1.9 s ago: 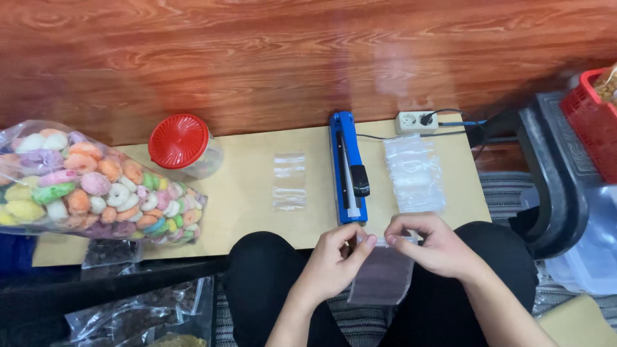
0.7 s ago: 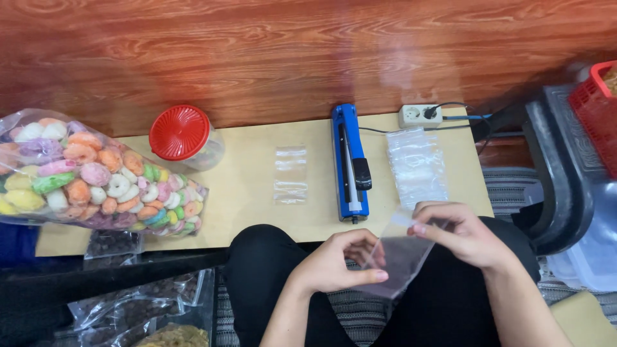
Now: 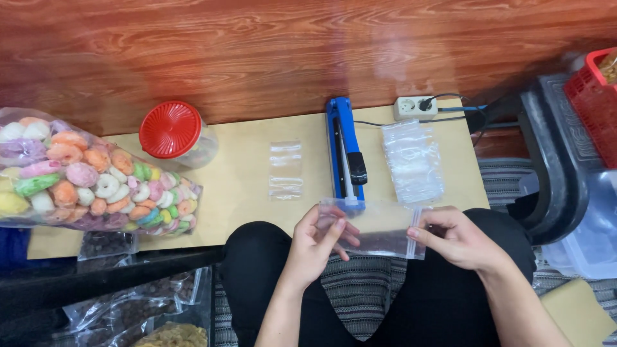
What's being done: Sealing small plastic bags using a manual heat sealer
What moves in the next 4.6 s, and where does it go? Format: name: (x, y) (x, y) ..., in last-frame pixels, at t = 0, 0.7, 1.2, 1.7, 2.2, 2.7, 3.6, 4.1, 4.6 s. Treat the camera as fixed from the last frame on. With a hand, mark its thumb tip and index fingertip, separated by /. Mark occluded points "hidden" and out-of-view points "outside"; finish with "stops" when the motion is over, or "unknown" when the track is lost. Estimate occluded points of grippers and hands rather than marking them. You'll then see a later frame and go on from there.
clear plastic zip bag: (372, 229) (423, 155) (373, 169) (366, 170) stops
left hand: (343, 221)/(345, 216) (330, 164)/(327, 161) (370, 212)/(375, 229) (372, 196)/(387, 206) (376, 198)/(388, 210) (374, 198)/(391, 205) (356, 166)/(356, 147) (358, 172)/(360, 154) (357, 174)/(360, 157)
right hand: (409, 231)/(415, 244) (423, 163)/(426, 148) (376, 173)/(388, 141) (369, 163)/(376, 150) (365, 147)/(366, 149) (365, 146)/(365, 148) stops

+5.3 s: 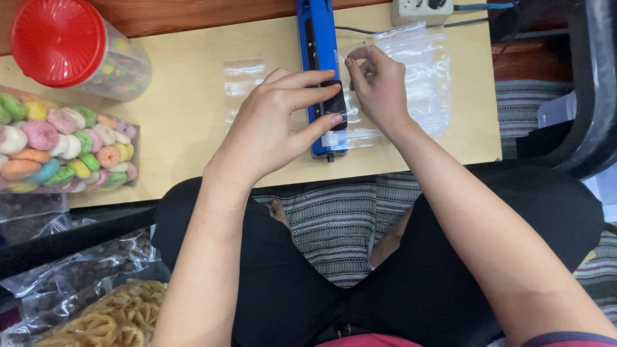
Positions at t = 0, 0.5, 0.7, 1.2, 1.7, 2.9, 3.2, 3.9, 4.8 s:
left hand: (338, 118)/(340, 89) (340, 126)/(338, 99) (338, 132)/(339, 106) (337, 139)/(337, 118) (333, 145)/(335, 122) (331, 145)/(330, 129) (331, 145)/(331, 128) (331, 144)/(332, 127) outside

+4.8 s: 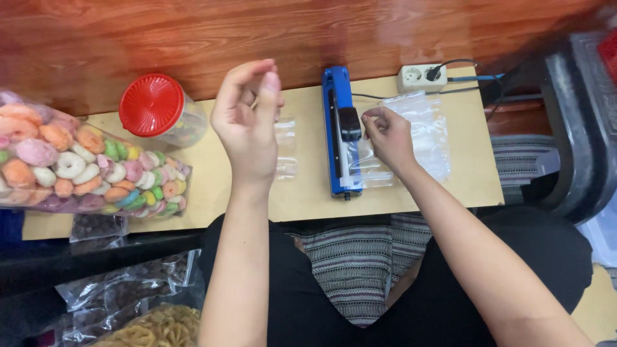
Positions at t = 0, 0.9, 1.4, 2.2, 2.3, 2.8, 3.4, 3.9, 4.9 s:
clear plastic zip bag: (367, 150) (397, 144) (392, 143) (379, 153) (375, 155) (373, 159) (382, 152) (397, 132) (412, 110)
left hand: (272, 77)/(269, 67) (360, 142)/(349, 120) (346, 136)/(342, 116) (347, 131)/(344, 113) (348, 129)/(348, 123) (338, 125)/(336, 116) (353, 138)/(323, 94) (366, 156)/(348, 110) (372, 155)/(373, 149)
right hand: (365, 116)/(364, 120) (405, 100)/(404, 92) (402, 98)/(398, 93) (383, 110)/(380, 106) (376, 115)/(373, 111) (373, 119)/(367, 117) (384, 111)/(379, 107) (411, 93)/(407, 89) (480, 63)/(419, 72)

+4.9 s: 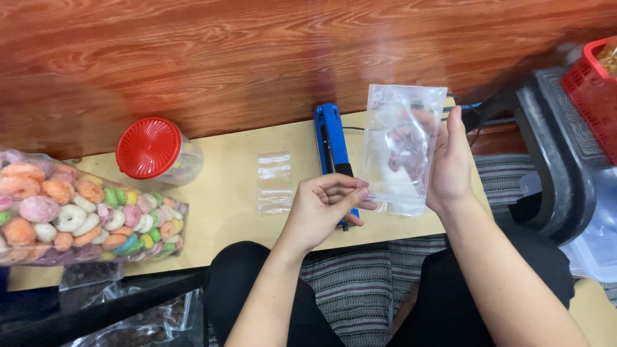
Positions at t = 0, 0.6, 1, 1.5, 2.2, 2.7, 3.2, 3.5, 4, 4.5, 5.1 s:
clear plastic zip bag: (401, 149) (382, 137) (374, 162) (386, 160) (390, 154) (362, 184) (362, 179) stops
left hand: (367, 192)/(368, 185) (362, 186)/(365, 178) (351, 178)/(350, 170) (360, 189)/(360, 184) (357, 187)/(349, 176) (344, 187)/(344, 164) (344, 190)/(342, 163) (344, 193)/(344, 167) (340, 186)/(340, 163) (314, 168)/(320, 154) (339, 182)/(341, 165)
right hand: (459, 108)/(404, 114) (401, 145)/(396, 147) (389, 145)/(380, 150) (420, 123)/(392, 144) (410, 126)/(406, 115) (370, 163)/(369, 149) (354, 169)/(361, 144) stops

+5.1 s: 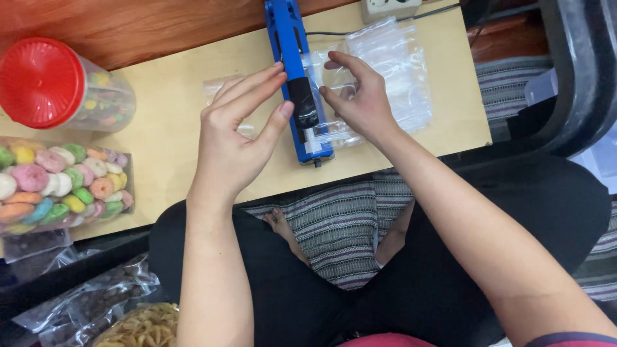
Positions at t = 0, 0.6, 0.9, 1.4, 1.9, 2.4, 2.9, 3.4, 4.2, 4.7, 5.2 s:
left hand: (289, 102)/(289, 76) (301, 120)/(302, 97) (306, 139)/(305, 118) (309, 138)/(305, 115) (310, 139)/(305, 117) (311, 139)/(304, 98) (306, 152)/(306, 123) (313, 120)/(309, 118) (312, 111)/(309, 128) (308, 106)/(309, 128) (311, 106)/(308, 129)
right hand: (323, 89)/(329, 55) (321, 88)/(328, 55) (321, 89)/(328, 56) (321, 89)/(328, 56) (322, 90)/(328, 56) (322, 90)/(329, 56) (324, 90)/(332, 55) (332, 78)/(328, 55) (329, 72)/(324, 61) stops

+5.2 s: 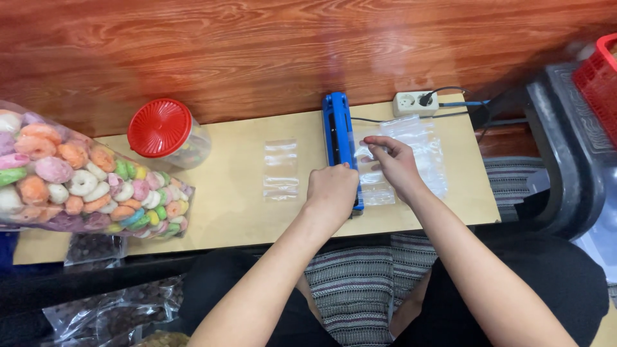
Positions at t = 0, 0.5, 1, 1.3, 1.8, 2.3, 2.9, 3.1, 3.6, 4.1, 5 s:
clear plastic zip bag: (372, 169) (373, 168) (372, 168) (371, 169) (391, 144) (400, 161) (389, 163) (390, 164) (391, 162) (397, 159) (406, 154)
left hand: (352, 170)/(346, 188) (352, 169)/(345, 188) (348, 188)/(344, 183) (353, 187)/(352, 158) (318, 122)/(312, 102) (372, 155)/(367, 137) (358, 147)/(334, 120) (362, 150)/(335, 118) (366, 155)/(350, 124) (369, 173)/(363, 138) (382, 186)/(380, 180)
right hand: (368, 146)/(365, 138) (369, 146)/(364, 138) (369, 146)/(365, 138) (367, 147)/(363, 139) (399, 132)/(395, 115) (407, 146)/(405, 131) (396, 148)/(391, 135) (395, 148)/(392, 136) (399, 143)/(396, 131) (408, 140)/(405, 127) (439, 120)/(418, 128)

